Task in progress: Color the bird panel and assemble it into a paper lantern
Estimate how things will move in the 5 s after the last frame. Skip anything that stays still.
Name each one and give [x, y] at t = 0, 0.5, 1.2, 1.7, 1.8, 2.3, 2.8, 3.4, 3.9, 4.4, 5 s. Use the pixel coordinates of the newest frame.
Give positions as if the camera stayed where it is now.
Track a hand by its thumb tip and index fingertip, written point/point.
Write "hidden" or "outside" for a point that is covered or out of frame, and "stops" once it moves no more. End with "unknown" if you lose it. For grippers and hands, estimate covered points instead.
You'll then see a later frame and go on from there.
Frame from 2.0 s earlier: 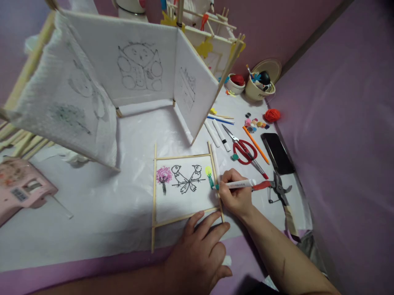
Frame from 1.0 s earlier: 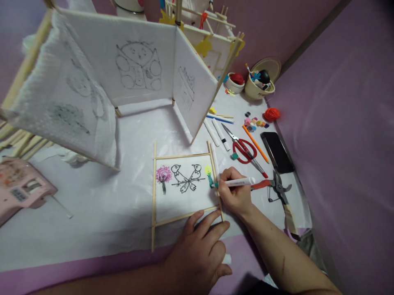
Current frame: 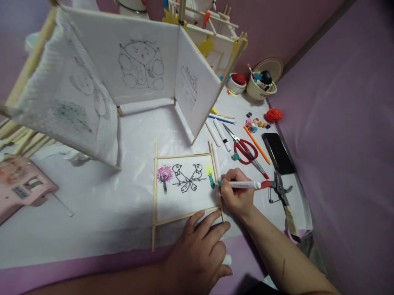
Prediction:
white marker with green tip: [241, 184] [239, 185] [239, 185] [241, 186] [240, 186] [240, 187] [242, 189] [240, 188] [239, 188] [255, 179] [267, 184]
white marker cap: [228, 260] [228, 260] [227, 260] [227, 260] [228, 259] [227, 260] [228, 260] [228, 260] [226, 259] [224, 254] [237, 280]
left hand: [235, 276]/[221, 253] [235, 275]/[221, 253] [235, 275]/[222, 253] [235, 275]/[221, 253] [236, 275]/[222, 253] [236, 276]/[222, 253] [235, 276]/[222, 253] [236, 275]/[221, 253] [235, 272]/[221, 254] [227, 260]/[219, 254] [242, 289]/[229, 272]
right hand: [223, 181]/[227, 187] [222, 183]/[228, 190] [220, 185]/[228, 191] [221, 184]/[228, 191] [221, 185]/[228, 191] [222, 184]/[228, 191] [222, 184]/[229, 191] [222, 185]/[228, 192] [222, 185]/[228, 192] [239, 172]/[239, 175] [254, 179]/[250, 176]

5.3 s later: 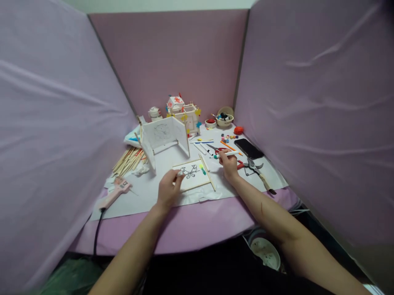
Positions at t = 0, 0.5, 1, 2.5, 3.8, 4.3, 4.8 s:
white marker with green tip: [227, 154] [220, 159] [222, 163] [195, 172] [191, 178] [192, 175] [205, 164]
white marker cap: [180, 173] [171, 175] [168, 172] [170, 174] [180, 179] [180, 175] hidden
left hand: [183, 175]/[185, 177] [172, 173]/[172, 175] [169, 172]/[167, 172] [172, 173]/[170, 172] [180, 181]/[183, 180] [177, 177]/[179, 170] [169, 177]/[169, 179]
right hand: [219, 151]/[221, 156] [217, 155]/[218, 157] [215, 158]/[216, 157] [198, 173]/[196, 171] [196, 176]/[196, 182] [200, 170]/[201, 176] [214, 157]/[215, 155]

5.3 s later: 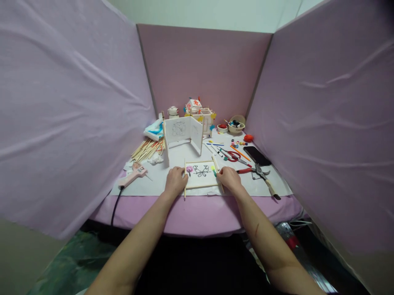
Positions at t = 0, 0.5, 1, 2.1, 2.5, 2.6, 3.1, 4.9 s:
stick-framed paper bird panel: [201, 174] [198, 156] [184, 144] [188, 145] [189, 144] [188, 145] [194, 143] hidden
left hand: [185, 175]/[187, 171] [180, 164]/[173, 153] [171, 153]/[170, 151] [177, 163]/[174, 162] [177, 164]/[175, 163] [178, 164]/[176, 164] [184, 165]/[181, 166] unknown
right hand: [220, 175]/[220, 178] [215, 161]/[214, 158] [200, 147]/[199, 146] [202, 151]/[201, 151] [201, 149]/[201, 148] [202, 149]/[201, 148] [205, 150]/[203, 146] unknown

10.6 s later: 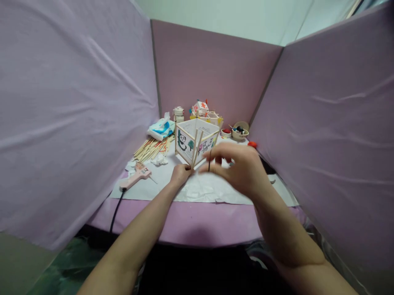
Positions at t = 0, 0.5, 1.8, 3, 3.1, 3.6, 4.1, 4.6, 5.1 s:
stick-framed paper bird panel: [206, 147] [203, 148] [200, 153] [196, 152] [196, 152] [195, 154] [196, 154] [195, 154] [200, 150]
three-panel paper lantern frame: [189, 135] [185, 136] [188, 129] [195, 130] [195, 130] [197, 129] stops
left hand: [194, 168]/[191, 167] [194, 171]/[191, 169] [192, 139]/[192, 143] [183, 135]/[183, 144] [179, 131]/[185, 140] [192, 130]/[191, 123] [199, 138]/[198, 138] [193, 141]/[192, 140] [193, 141]/[194, 142]
right hand: [201, 167]/[205, 162] [192, 138]/[194, 137] [193, 144]/[196, 143] [194, 139]/[196, 142] [194, 139]/[196, 141] [192, 140]/[194, 141] [192, 144]/[192, 142] [204, 137]/[207, 135] [210, 133]/[213, 128]

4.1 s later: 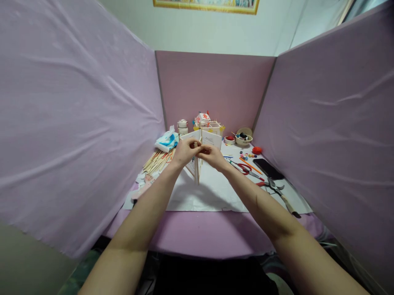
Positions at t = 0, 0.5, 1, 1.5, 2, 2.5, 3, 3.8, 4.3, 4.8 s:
three-panel paper lantern frame: [200, 138] [201, 139] [201, 138] [200, 139] [199, 140] [204, 142] [207, 143] [211, 145] [212, 144] [209, 143]
left hand: [201, 148]/[201, 148] [197, 151]/[195, 151] [197, 152]/[197, 153] [191, 151]/[190, 147] [218, 153]/[216, 142] [212, 153]/[214, 151] [214, 147]/[214, 148] [211, 149]/[208, 153] [214, 146]/[212, 148] [219, 146]/[216, 151]
right hand: [195, 155]/[196, 153] [207, 147]/[210, 145] [213, 142]/[215, 137] [221, 151]/[222, 145] [218, 156]/[216, 154] [214, 165]/[211, 163] [211, 168]/[208, 168] [232, 162]/[229, 163] [235, 164]/[236, 165] [229, 156]/[231, 154]

